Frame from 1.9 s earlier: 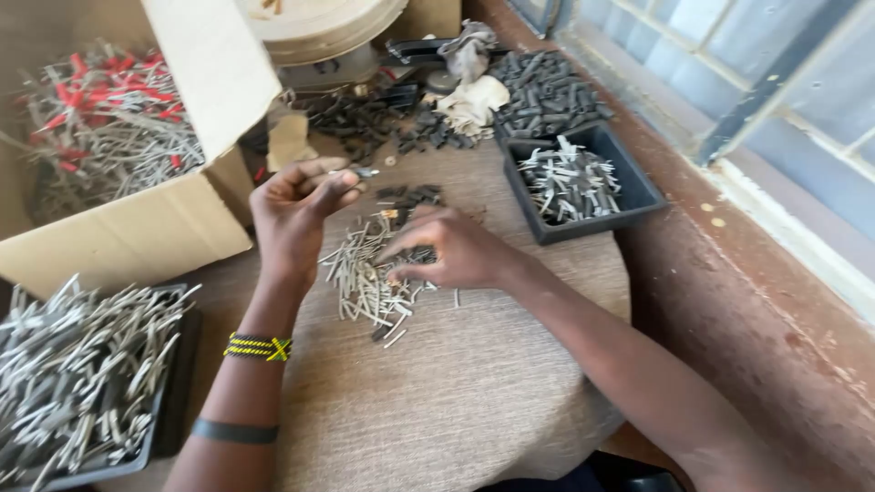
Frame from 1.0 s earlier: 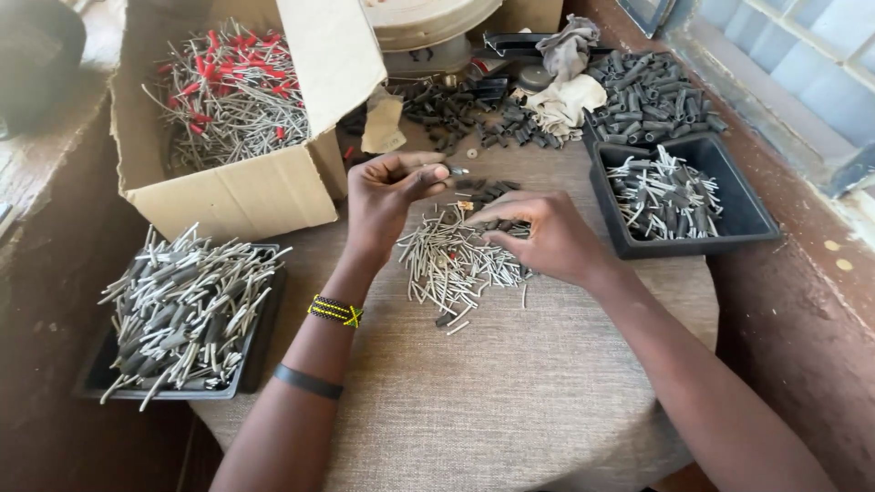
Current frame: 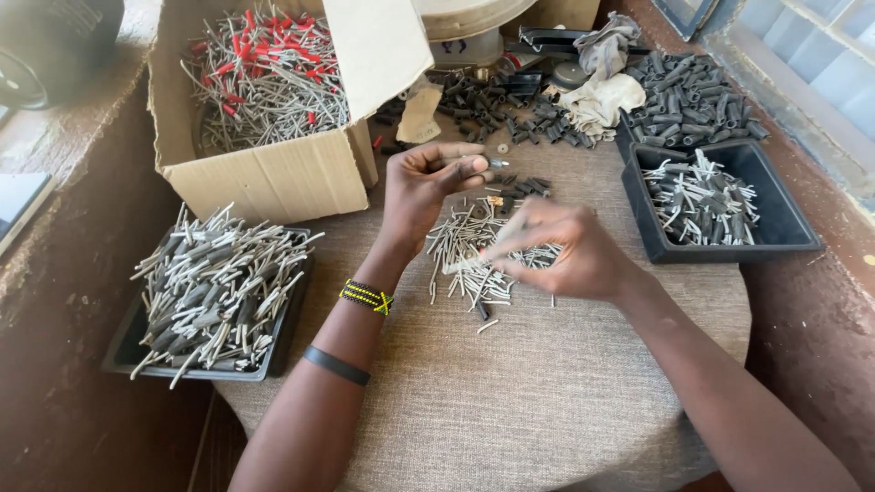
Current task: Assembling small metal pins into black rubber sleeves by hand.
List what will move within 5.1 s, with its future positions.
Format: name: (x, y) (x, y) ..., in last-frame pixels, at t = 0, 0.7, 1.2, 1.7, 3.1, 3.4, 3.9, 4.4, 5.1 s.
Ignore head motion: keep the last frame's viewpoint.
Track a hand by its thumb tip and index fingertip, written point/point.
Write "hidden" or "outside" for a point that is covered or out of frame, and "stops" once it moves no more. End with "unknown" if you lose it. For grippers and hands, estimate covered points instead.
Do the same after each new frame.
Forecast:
black rubber sleeve with pins: (492, 163) (492, 163) (501, 166) (509, 170) (645, 169) (749, 144) hidden hidden hidden
thin metal pin: (463, 264) (529, 168) (527, 171) (530, 178) hidden hidden hidden hidden hidden
left hand: (489, 161)/(483, 148) (485, 162)/(479, 149) (499, 159)/(490, 148) (506, 168)/(495, 153) (529, 208)/(524, 191) (505, 215)/(507, 205) (465, 191)/(467, 186) (472, 216)/(470, 209) (464, 180)/(451, 177)
right hand: (499, 270)/(491, 263) (561, 184)/(555, 174) (550, 182)/(545, 176) (550, 186)/(545, 181) (637, 183)/(636, 172) (751, 169)/(760, 158) (758, 182)/(767, 172) (631, 182)/(623, 169) (493, 181)/(485, 160)

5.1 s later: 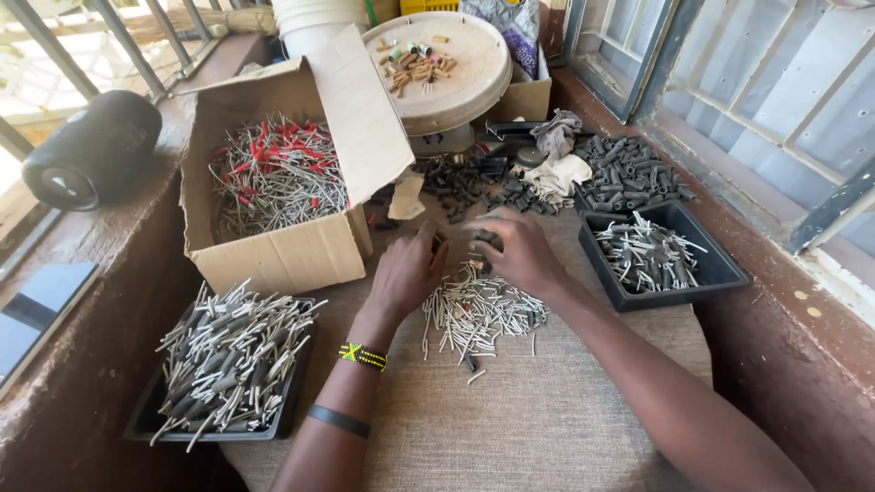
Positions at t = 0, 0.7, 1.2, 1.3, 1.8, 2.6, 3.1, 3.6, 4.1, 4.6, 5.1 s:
black rubber sleeve with pins: (439, 239) (459, 240) (454, 238) (461, 240) (469, 237) (485, 230) (485, 235) (477, 230) (474, 236) (476, 246) (462, 237)
left hand: (449, 248)/(438, 245) (455, 251)/(460, 238) (448, 242)/(451, 230) (455, 244)/(456, 232) (465, 244)/(474, 224) (483, 244)/(494, 230) (477, 239)/(493, 234) (458, 235)/(475, 226) (456, 236)/(475, 230) (461, 242)/(471, 238) (456, 241)/(455, 231)
right hand: (474, 247)/(466, 230) (480, 251)/(475, 221) (482, 246)/(477, 218) (479, 244)/(475, 219) (487, 231)/(478, 215) (488, 227)/(479, 222) (486, 234)/(478, 225) (486, 229)/(476, 217) (488, 234)/(469, 215) (477, 249)/(479, 222) (482, 242)/(486, 228)

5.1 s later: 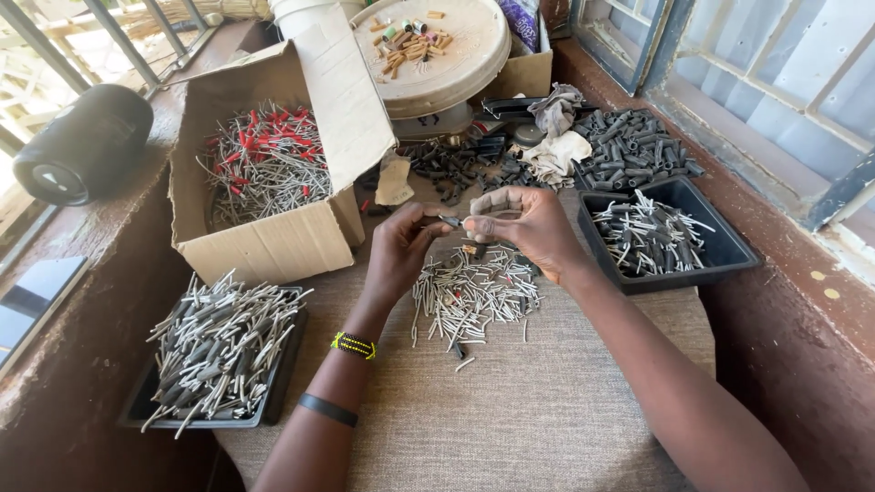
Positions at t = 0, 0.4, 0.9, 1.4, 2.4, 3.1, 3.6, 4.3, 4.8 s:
right hand: (467, 226)/(474, 210) (488, 193)/(489, 205) (490, 290)/(504, 285) (485, 231)/(487, 219) (485, 284)/(484, 273) (480, 231)/(475, 219) (476, 229)/(473, 218) (491, 319)/(484, 298) (473, 269)/(477, 264)

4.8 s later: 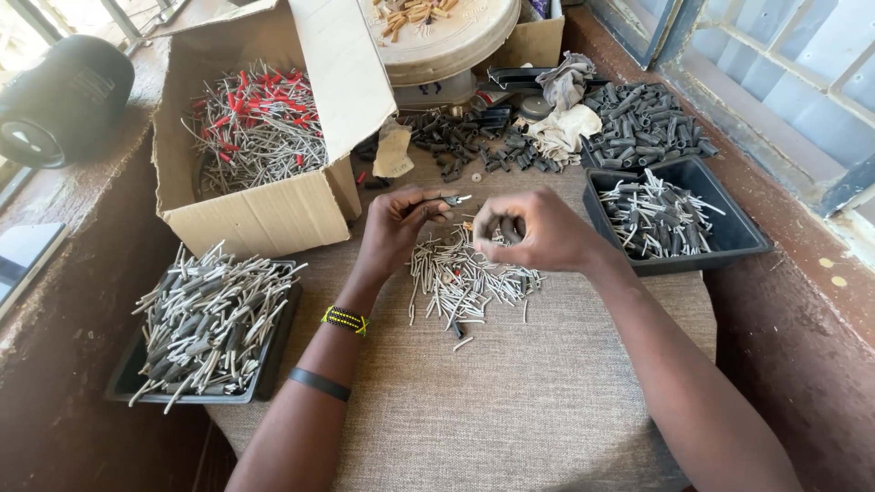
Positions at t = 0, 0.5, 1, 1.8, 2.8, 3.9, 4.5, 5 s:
thin metal pin: (477, 242) (478, 189) (470, 196) (469, 196) (470, 199) hidden hidden hidden
right hand: (475, 247)/(479, 242) (488, 190)/(490, 183) (481, 197)/(481, 191) (486, 194)/(484, 189) (486, 207)/(480, 192) (486, 211)/(492, 208) (486, 190)/(485, 181) (491, 193)/(483, 186)

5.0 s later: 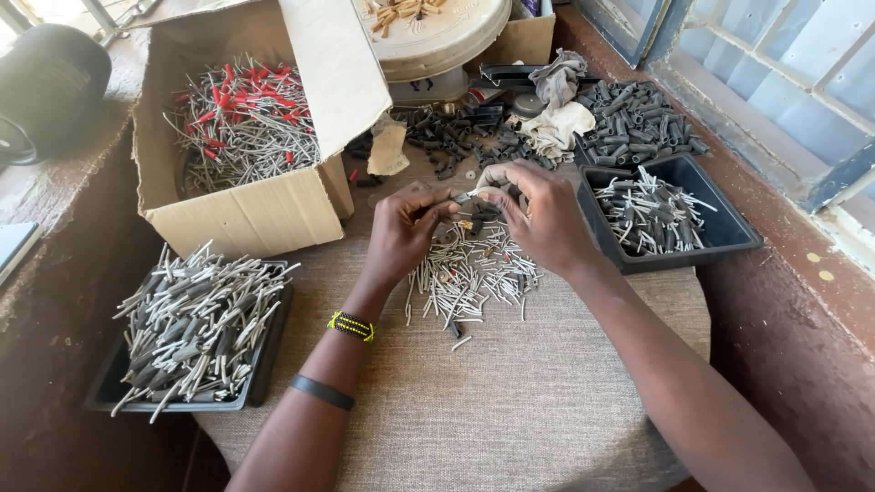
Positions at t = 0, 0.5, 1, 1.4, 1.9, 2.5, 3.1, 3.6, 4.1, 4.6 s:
black rubber sleeve with pins: (458, 200) (464, 194) (465, 198) (458, 196) (442, 181) (456, 192) (471, 202) (468, 206) (467, 219) (469, 219)
left hand: (456, 208)/(456, 195) (457, 203)/(458, 189) (462, 207)/(470, 197) (453, 199)/(463, 193) (435, 189)/(445, 181) (450, 201)/(455, 194) (459, 209)/(464, 205) (460, 206)/(463, 219) (464, 228)/(469, 232) (463, 224)/(464, 234)
right hand: (490, 190)/(482, 183) (492, 182)/(489, 175) (488, 191)/(481, 194) (486, 200)/(481, 200) (506, 278)/(500, 267) (497, 205)/(501, 198) (505, 198)/(496, 191) (495, 203)/(490, 197) (491, 236)/(488, 215) (486, 238)/(481, 224)

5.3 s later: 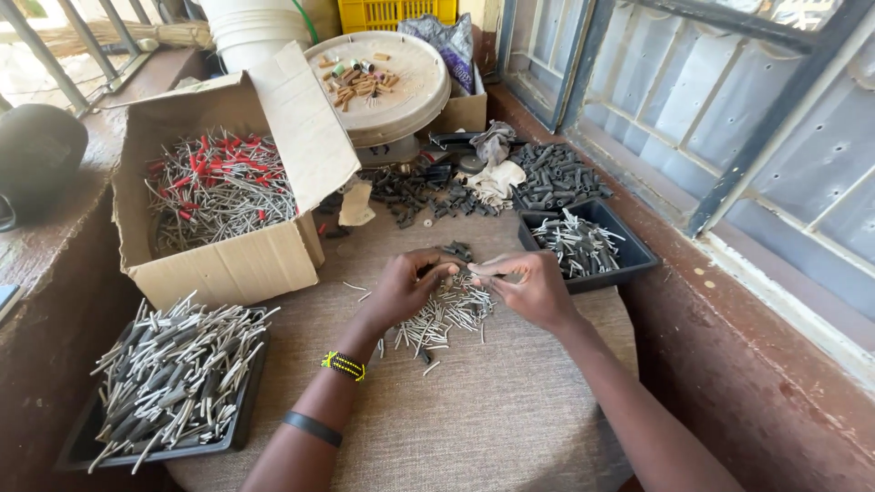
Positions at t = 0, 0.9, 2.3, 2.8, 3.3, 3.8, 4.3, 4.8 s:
short black rubber sleeve: hidden hidden hidden (409, 252) (390, 241) (392, 224) stops
thin metal pin: hidden hidden hidden hidden hidden (416, 222) (400, 227) (394, 222)
left hand: (452, 271)/(463, 271) (463, 273)/(471, 270) (438, 282)/(442, 274) (420, 263)/(417, 245) (412, 241)/(406, 232) (393, 221)/(394, 215) (416, 232)/(404, 211) (393, 225)/(379, 210)
right hand: (481, 283)/(474, 275) (489, 286)/(485, 278) (471, 262)/(464, 254) (412, 319)/(401, 309) (410, 306)/(405, 298) (432, 225)/(433, 220) (434, 234)/(429, 225) (433, 326)/(426, 319)

